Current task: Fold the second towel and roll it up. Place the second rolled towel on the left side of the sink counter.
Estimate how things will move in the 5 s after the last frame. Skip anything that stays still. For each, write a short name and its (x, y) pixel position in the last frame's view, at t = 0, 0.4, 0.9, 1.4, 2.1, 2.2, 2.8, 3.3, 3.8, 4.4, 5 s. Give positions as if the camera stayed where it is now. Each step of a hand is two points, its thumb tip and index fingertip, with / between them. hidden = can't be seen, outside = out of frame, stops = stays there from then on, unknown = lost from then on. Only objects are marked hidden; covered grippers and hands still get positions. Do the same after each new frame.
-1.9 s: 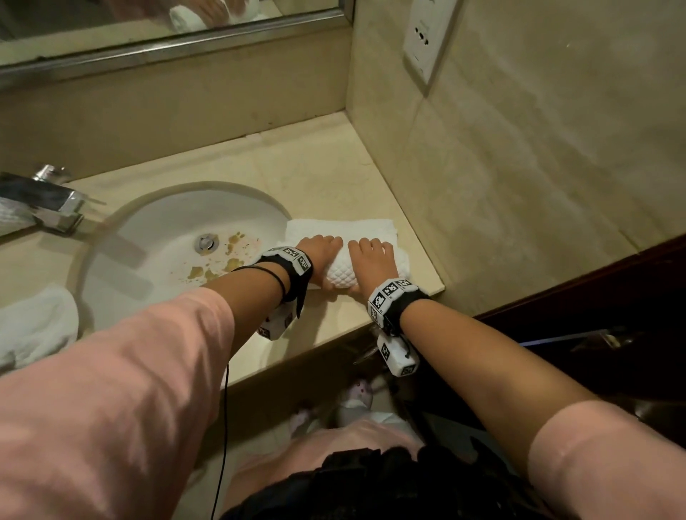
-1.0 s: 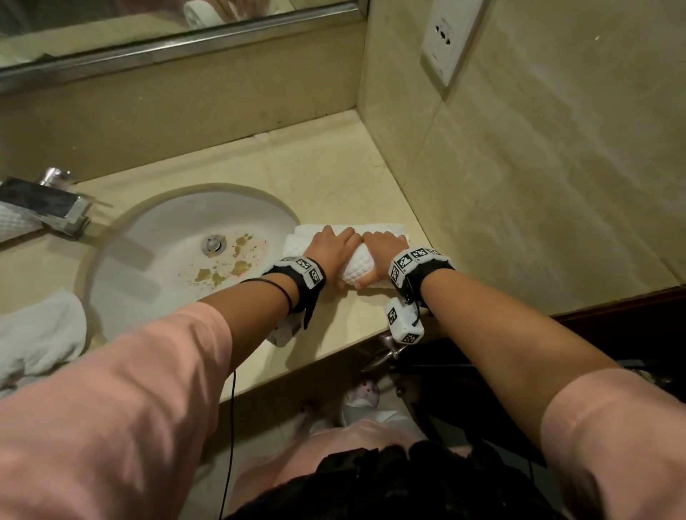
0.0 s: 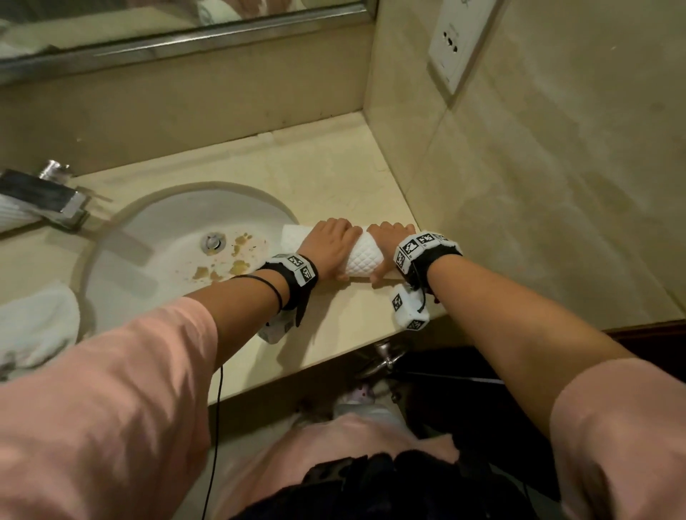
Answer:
white textured rolled towel: (360, 252) (351, 245) (353, 238) (340, 239) (347, 239) (346, 237) (346, 237) (332, 237) (238, 232) (42, 265) outside
left hand: (350, 282)/(352, 231) (327, 264)/(344, 221) (334, 268)/(349, 219) (303, 212)/(310, 211) (304, 212)/(304, 226) (304, 215)/(304, 229) (305, 210)/(312, 226) (288, 212)/(298, 228) (179, 210)/(190, 220) outside outside
right hand: (370, 289)/(373, 241) (361, 271)/(367, 237) (363, 256)/(375, 223) (369, 232)/(375, 223) (379, 231)/(394, 244) (380, 229)/(393, 240) (380, 225)/(382, 230) (367, 224)/(366, 229) (276, 216)/(276, 223) (81, 244)/(96, 251) outside

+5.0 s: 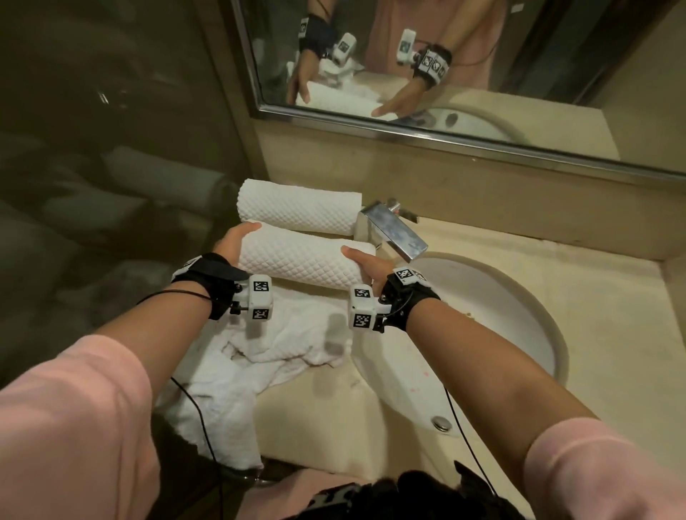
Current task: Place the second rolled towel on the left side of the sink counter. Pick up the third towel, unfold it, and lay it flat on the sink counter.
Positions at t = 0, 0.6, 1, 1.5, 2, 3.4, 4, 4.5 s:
white textured rolled towel: (303, 257) (291, 262) (286, 266) (283, 265) (277, 263) stops
white towel with embossed flower: (257, 348) (257, 348) (257, 348) (257, 348) (257, 348) (248, 373) (249, 376) (265, 404)
left hand: (260, 233)/(253, 239) (245, 227)/(235, 246) (233, 224)/(217, 257) (210, 230)/(220, 268) (209, 241)/(218, 275) (263, 342)/(261, 336) (261, 335)/(271, 330) (254, 362)/(265, 349)
right hand: (344, 254)/(347, 268) (318, 248)/(332, 273) (306, 254)/(328, 277) (305, 252)/(332, 286) (309, 252)/(325, 276) (306, 253)/(330, 285) (320, 319)/(332, 310) (319, 395)/(354, 360)

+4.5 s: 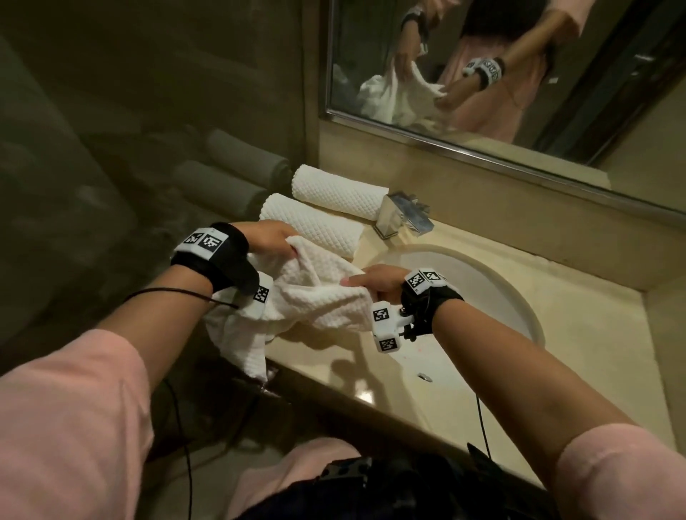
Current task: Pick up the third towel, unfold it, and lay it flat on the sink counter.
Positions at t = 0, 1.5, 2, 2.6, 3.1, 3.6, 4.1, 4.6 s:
white towel with embossed flower: (292, 295) outside outside outside outside outside outside outside
left hand: (293, 255)/(301, 254) (492, 494)/(524, 498) outside outside outside outside outside outside
right hand: (334, 287)/(361, 285) outside outside outside unknown

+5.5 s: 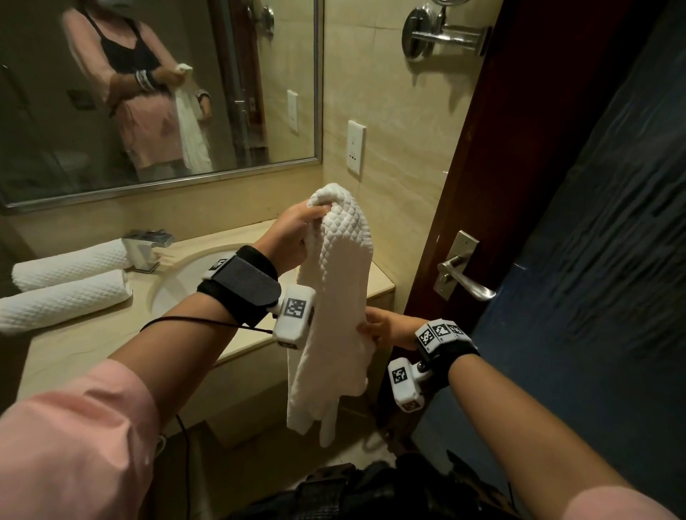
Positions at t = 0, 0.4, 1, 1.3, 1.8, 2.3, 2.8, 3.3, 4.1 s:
white towel with embossed flower: (334, 316) (334, 324) (325, 328) (324, 331) (320, 338) (300, 319) (266, 295) (267, 253) (277, 256)
left hand: (331, 213)/(346, 206) (290, 207)/(300, 197) (273, 215)/(282, 210) (258, 212)/(267, 208) (231, 213)/(233, 216) (170, 225)/(170, 229) (134, 195)/(143, 194) (155, 178)/(161, 175) (185, 203)/(184, 209)
right hand: (357, 329)/(348, 316) (373, 309)/(384, 317) (409, 344)/(413, 347) (405, 347)/(410, 343) (424, 298)/(422, 293) (430, 220)/(426, 213) (394, 190)/(393, 181) (344, 154)/(351, 148) (315, 175)/(321, 169)

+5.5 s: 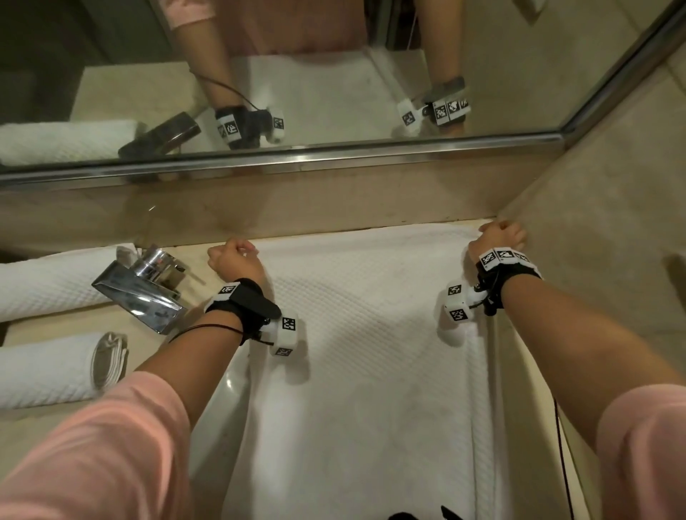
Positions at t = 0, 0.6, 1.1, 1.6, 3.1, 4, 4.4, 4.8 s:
white towel with embossed flower: (370, 375) (368, 392) (365, 394) (375, 400) (385, 381) (383, 399) (374, 414) (385, 458)
left hand: (242, 250)/(248, 247) (274, 268)/(264, 252) (376, 282)/(376, 260) (422, 310)/(422, 274) (423, 316)/(417, 259) (410, 322)/(408, 283) (361, 371)/(352, 350) (287, 472)/(272, 474)
right hand: (481, 245)/(484, 234) (465, 266)/(471, 253) (494, 380)/(520, 376) (506, 397)/(510, 400) (456, 248)/(476, 231) (511, 458)/(519, 448) (505, 488)/(518, 488) (511, 516)/(517, 501)

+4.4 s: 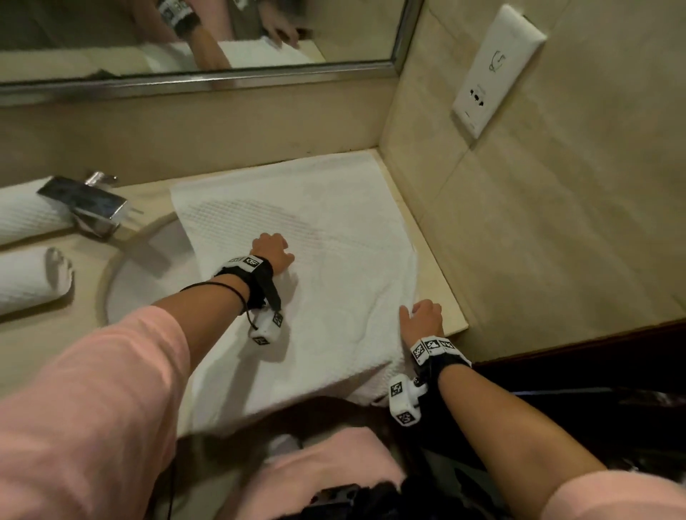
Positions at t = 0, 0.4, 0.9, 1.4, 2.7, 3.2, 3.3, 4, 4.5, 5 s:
left hand: (290, 253)/(282, 245) (240, 331)/(227, 341) (224, 410)/(199, 395) (206, 409)/(188, 398) (190, 409)/(188, 412) (192, 407)/(188, 412) (193, 407)/(191, 414) (193, 410)/(179, 406) (184, 393)/(177, 410) (174, 344)/(179, 343)
right hand: (405, 307)/(415, 310) (410, 320)/(416, 316) (419, 371)/(419, 365) (437, 350)/(438, 345) (421, 369)/(428, 352) unknown

